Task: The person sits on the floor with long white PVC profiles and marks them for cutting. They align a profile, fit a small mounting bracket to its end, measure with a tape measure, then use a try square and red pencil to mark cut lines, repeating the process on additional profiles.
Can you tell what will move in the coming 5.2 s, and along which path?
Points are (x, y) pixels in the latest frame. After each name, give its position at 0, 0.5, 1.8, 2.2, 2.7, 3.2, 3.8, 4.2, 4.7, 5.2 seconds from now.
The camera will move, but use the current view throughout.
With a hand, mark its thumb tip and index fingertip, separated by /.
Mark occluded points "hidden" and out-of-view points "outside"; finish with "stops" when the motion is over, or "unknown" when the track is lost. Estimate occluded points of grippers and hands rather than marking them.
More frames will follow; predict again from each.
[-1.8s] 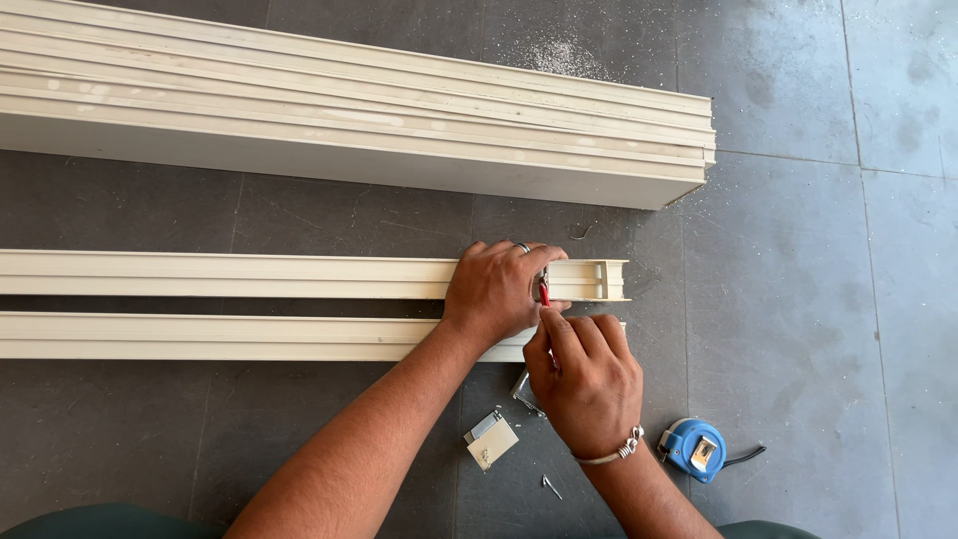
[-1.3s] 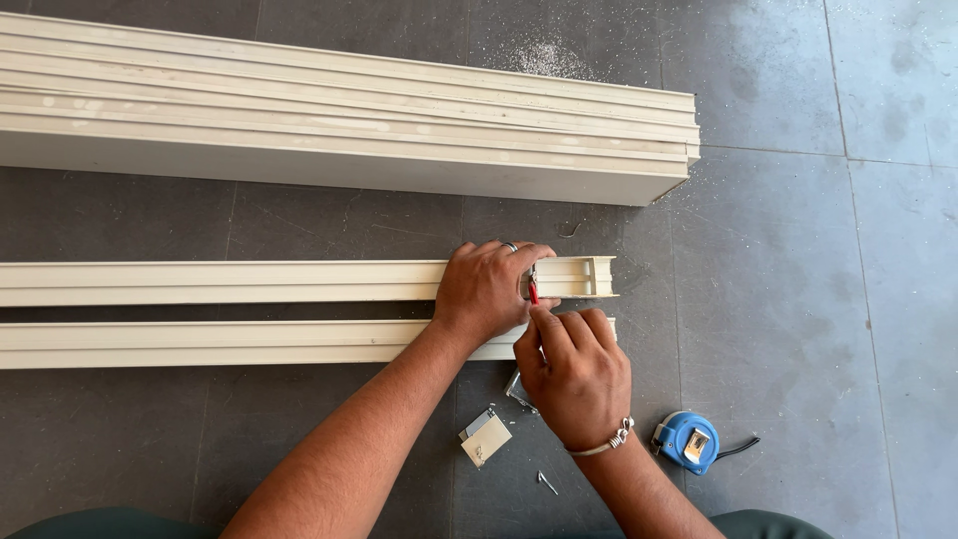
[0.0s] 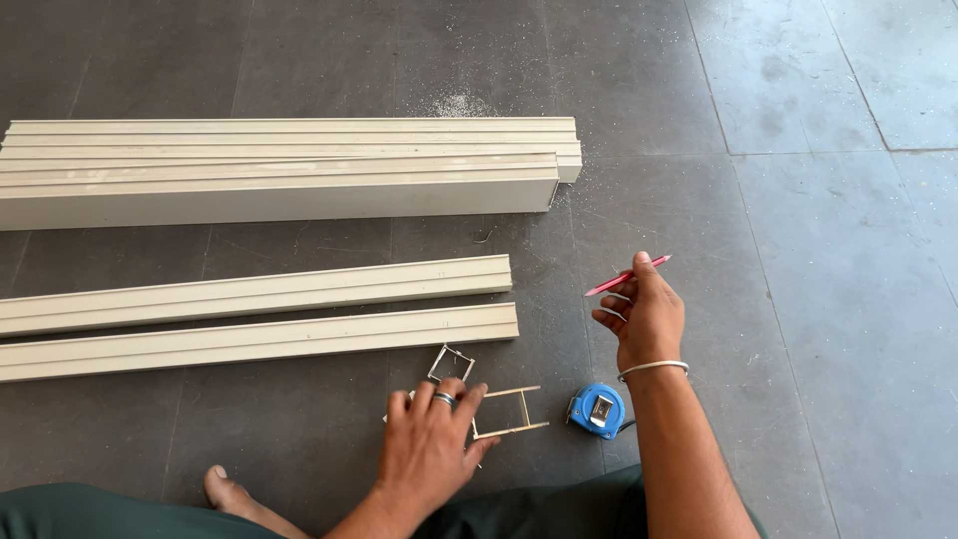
red pencil: (627, 275) (607, 291) (591, 301) (581, 304) (548, 325) (552, 322) (553, 314) (549, 317) (586, 288) (555, 299)
long white PVC profile: (232, 296) (232, 296) (191, 302) (215, 298) (243, 291) (252, 290) (248, 290) (236, 289) (220, 294) (230, 294)
long white PVC profile: (232, 343) (232, 343) (212, 340) (228, 338) (242, 333) (250, 332) (247, 331) (238, 330) (231, 337) (238, 336)
long H-shaped bracket: (504, 412) (503, 442) stops
left hand: (494, 442)/(478, 383) (470, 463)/(460, 398) (401, 351)/(401, 266) stops
right hand: (643, 259)/(624, 277) (609, 272)/(593, 278) (587, 285)/(589, 263) (561, 294)/(566, 281) (522, 302)/(521, 300) (523, 304)/(522, 302) (523, 299)/(521, 301) (525, 297)/(524, 303) (549, 271)/(550, 271) (530, 283)/(535, 287)

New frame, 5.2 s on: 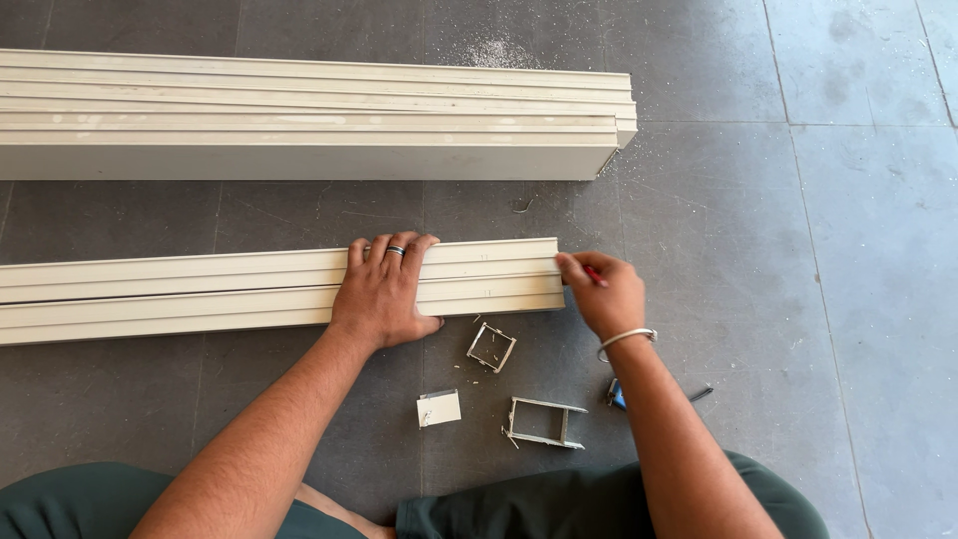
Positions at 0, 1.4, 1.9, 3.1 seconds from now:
red pencil: (593, 274) (590, 270) (614, 255) (601, 243)
long white PVC profile: (262, 269) (281, 270) (284, 269) (275, 269)
right hand: (568, 256)/(570, 260) (563, 265)/(563, 265) (584, 240)/(586, 253) (573, 239)/(568, 240)

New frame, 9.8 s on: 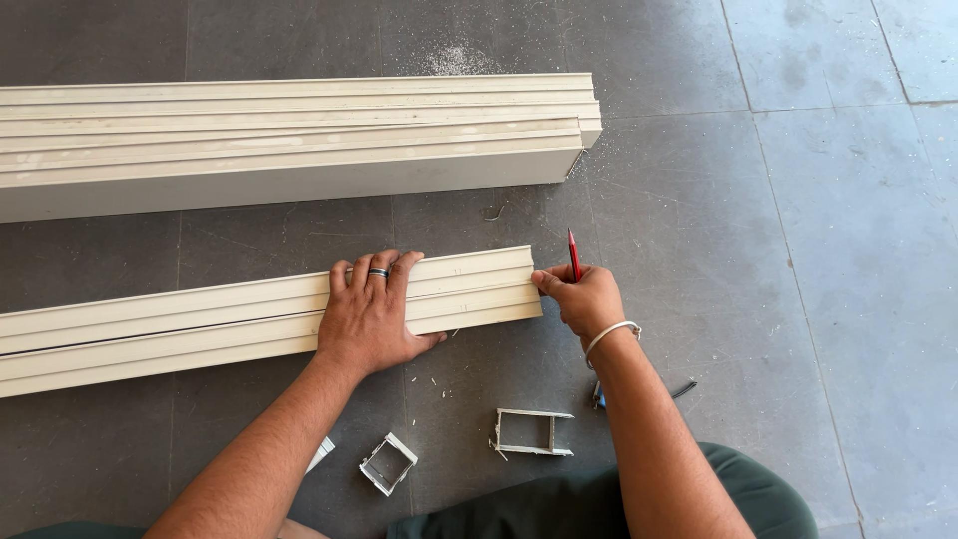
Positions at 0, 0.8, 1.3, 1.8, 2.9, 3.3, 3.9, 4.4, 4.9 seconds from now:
red pencil: (575, 262) (569, 256) (557, 248) (568, 242) (592, 241) (586, 263) (574, 314) (441, 438) (478, 382)
long white PVC profile: (251, 301) (242, 298) (246, 299) (251, 300) (150, 317) (178, 303) stops
long white PVC profile: (251, 340) (243, 339) (247, 338) (251, 336) (151, 354) (180, 343) stops
dark metal try square: hidden hidden hidden hidden hidden hidden (430, 514) (370, 407) (430, 349)
left hand: (442, 343)/(411, 254) (441, 341)/(410, 252) (441, 340)/(410, 252) (441, 340)/(410, 252) (456, 343)/(427, 237) unknown
right hand: (533, 274)/(540, 281) (538, 271)/(541, 279) (536, 271)/(538, 275) (555, 260)/(549, 270) (583, 249)/(578, 248) unknown

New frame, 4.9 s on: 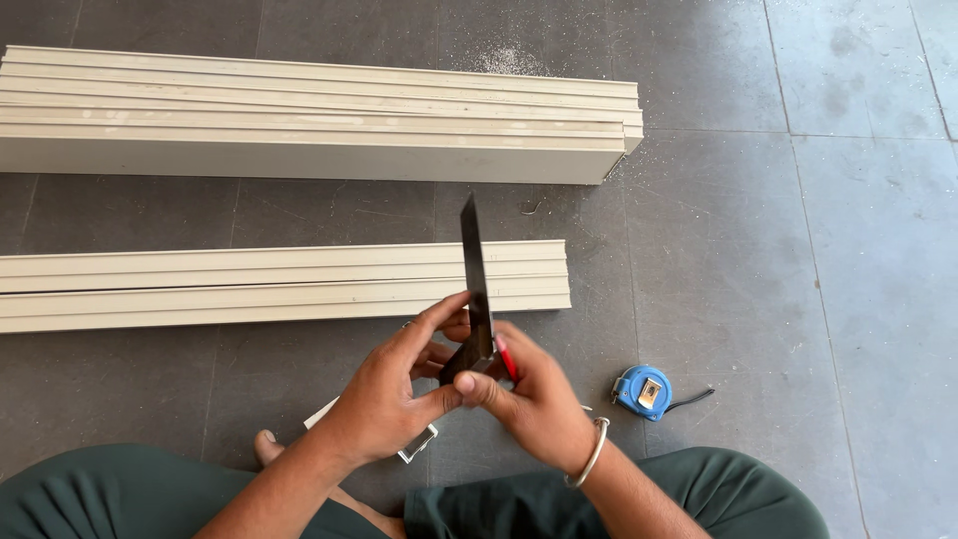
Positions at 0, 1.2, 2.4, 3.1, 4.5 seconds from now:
red pencil: (507, 359) (565, 263) (566, 262) (565, 263) (609, 265)
long white PVC profile: (269, 265) (277, 268) (287, 268) stops
dark metal try square: (479, 311) (476, 280) stops
left hand: (479, 401)/(467, 292) (456, 349)/(477, 283) (477, 353)/(493, 288) (469, 351)/(492, 287) (467, 350)/(489, 288)
right hand: (469, 383)/(464, 340) (556, 320)/(557, 237) (557, 321)/(556, 237) (556, 321)/(558, 237) (596, 248)/(574, 240)

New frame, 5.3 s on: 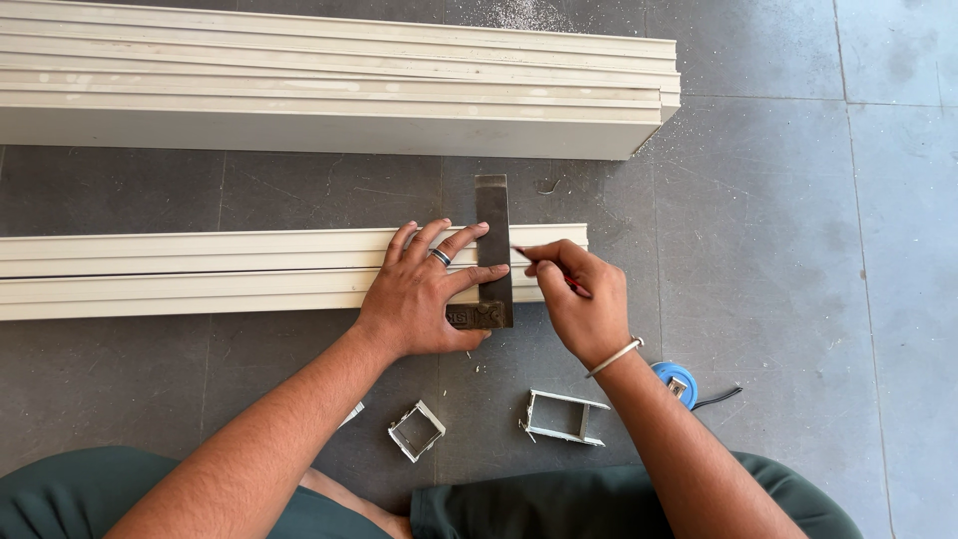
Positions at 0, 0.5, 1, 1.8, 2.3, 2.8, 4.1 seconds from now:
red pencil: (551, 271) (546, 267) (548, 292) (548, 300) (557, 330) (552, 337) (564, 233)
right hand: (548, 259)/(528, 249) (546, 263)/(530, 252) (546, 284)/(529, 272) (540, 289)/(529, 276) (547, 313)/(531, 297) (547, 326)/(534, 317) (536, 313)/(546, 228)

